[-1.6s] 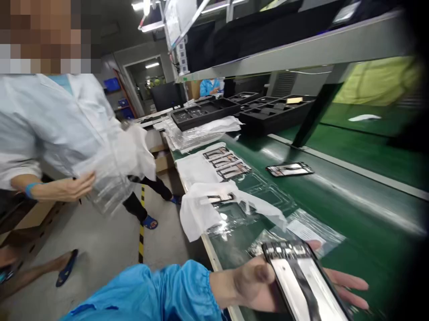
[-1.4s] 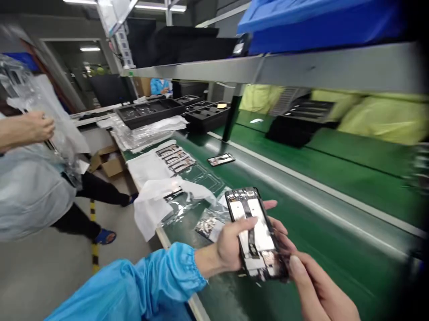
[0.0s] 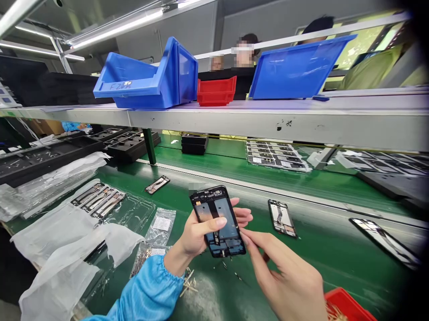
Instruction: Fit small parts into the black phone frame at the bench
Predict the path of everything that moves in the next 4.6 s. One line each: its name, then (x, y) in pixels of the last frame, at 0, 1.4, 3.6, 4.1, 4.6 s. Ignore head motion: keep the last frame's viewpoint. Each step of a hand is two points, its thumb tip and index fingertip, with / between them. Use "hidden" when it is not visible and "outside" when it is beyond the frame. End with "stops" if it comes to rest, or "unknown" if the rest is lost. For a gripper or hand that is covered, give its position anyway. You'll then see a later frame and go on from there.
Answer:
black phone frame: (218, 222) (224, 227) (229, 230) stops
left hand: (227, 222)/(237, 200) (236, 226)/(244, 204) (241, 229)/(251, 210) stops

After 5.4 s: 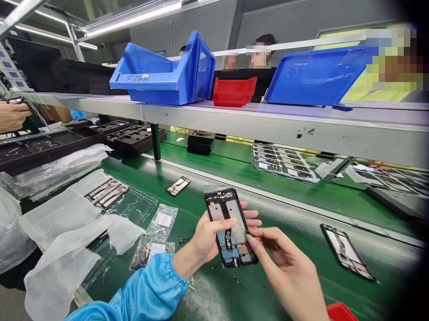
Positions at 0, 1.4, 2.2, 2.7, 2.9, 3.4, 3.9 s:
black phone frame: (231, 227) (239, 236) (248, 225) (251, 227) (252, 229) (249, 237) (251, 234)
left hand: (240, 222)/(246, 204) (252, 243)/(261, 209) (250, 255)/(265, 218) (254, 259)/(265, 222) (256, 260)/(268, 222) (258, 262)/(267, 222) (254, 258)/(269, 223)
right hand: (251, 239)/(251, 235) (273, 245)/(271, 235) (258, 246)/(257, 242) (258, 244)/(261, 246) (259, 246)/(261, 245) (259, 243)/(258, 246) (264, 242)/(261, 241)

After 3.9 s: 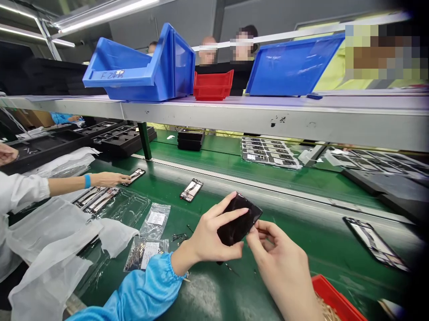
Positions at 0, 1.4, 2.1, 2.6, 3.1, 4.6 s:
black phone frame: (237, 222) (228, 241) (224, 242) (223, 239) (224, 238) (224, 230)
left hand: (241, 245)/(251, 210) (230, 223)/(264, 240) (226, 230)/(261, 239) (226, 239)/(253, 232) (218, 221)/(257, 236) (216, 217)/(247, 220)
right hand: (249, 229)/(247, 228) (249, 228)/(244, 215) (254, 229)/(250, 228) (255, 229)/(250, 228) (251, 227)/(250, 209) (249, 224)/(248, 216)

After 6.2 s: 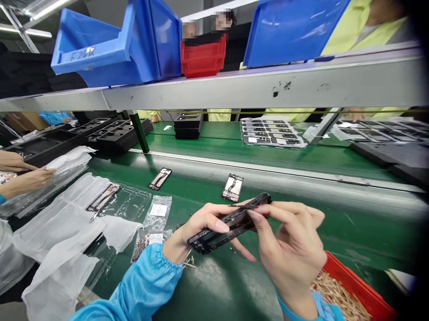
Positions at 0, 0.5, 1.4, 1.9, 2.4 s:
black phone frame: (229, 224) (234, 232) (227, 232) (226, 225) (229, 229)
left hand: (228, 232)/(261, 222) (237, 254)/(265, 207) (231, 245)/(260, 217) (220, 214)/(255, 202) (229, 225)/(269, 215)
right hand: (255, 209)/(255, 212) (260, 218)/(258, 218) (251, 223)/(244, 224) (264, 212)/(260, 203) (257, 212)/(255, 212)

